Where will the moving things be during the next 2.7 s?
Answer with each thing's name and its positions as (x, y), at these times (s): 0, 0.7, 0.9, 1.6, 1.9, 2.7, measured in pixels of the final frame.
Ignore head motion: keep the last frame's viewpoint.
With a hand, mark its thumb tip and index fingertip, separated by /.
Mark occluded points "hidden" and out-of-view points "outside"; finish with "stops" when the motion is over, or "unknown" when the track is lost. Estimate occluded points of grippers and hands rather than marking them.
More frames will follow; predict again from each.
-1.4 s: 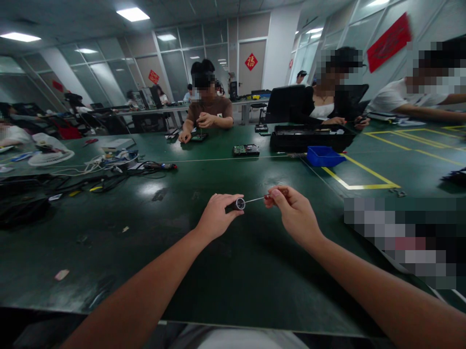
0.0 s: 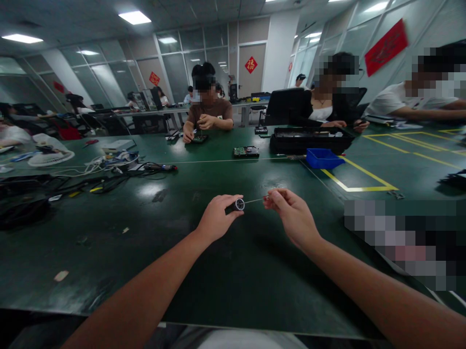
left hand: (241, 212)/(244, 197) (240, 212)/(243, 198) (240, 213)/(243, 199) (239, 214)/(244, 200) (238, 204)/(237, 192) (250, 215)/(248, 209)

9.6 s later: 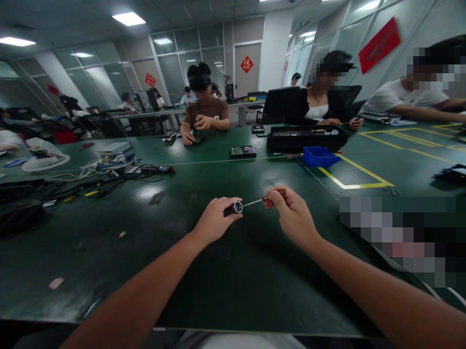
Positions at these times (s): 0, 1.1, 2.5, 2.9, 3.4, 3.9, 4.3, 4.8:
right hand: (270, 191)/(265, 194) (267, 198)/(262, 201) (266, 200)/(260, 204) (265, 198)/(259, 195) (267, 192)/(265, 193) (270, 192)/(265, 195) (268, 197)/(264, 197) (264, 197)/(263, 198)

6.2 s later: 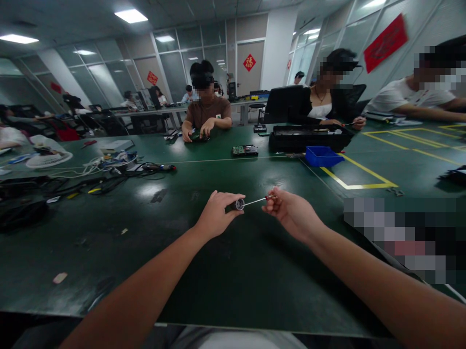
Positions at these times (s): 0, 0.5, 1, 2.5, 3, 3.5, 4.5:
black watch with round silver rim: (237, 205) (238, 206) (239, 209) (237, 208) (235, 208) (236, 212) (243, 229)
left hand: (242, 212)/(245, 198) (244, 214)/(245, 198) (245, 216)/(247, 203) (241, 213)/(245, 200) (239, 215)/(242, 204) (240, 219)/(243, 207) (251, 235)/(250, 230)
right hand: (274, 186)/(268, 195) (270, 192)/(266, 196) (267, 198)/(262, 205) (268, 196)/(265, 197) (266, 197)/(263, 199) (264, 199)/(262, 201) (269, 195)/(266, 198)

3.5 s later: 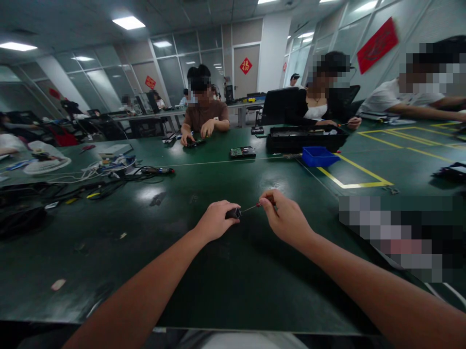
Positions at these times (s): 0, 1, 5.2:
black watch with round silver rim: (234, 213) (242, 230) (43, 239)
left hand: (238, 220)/(241, 209) (250, 236)/(249, 231) (58, 224)/(54, 216)

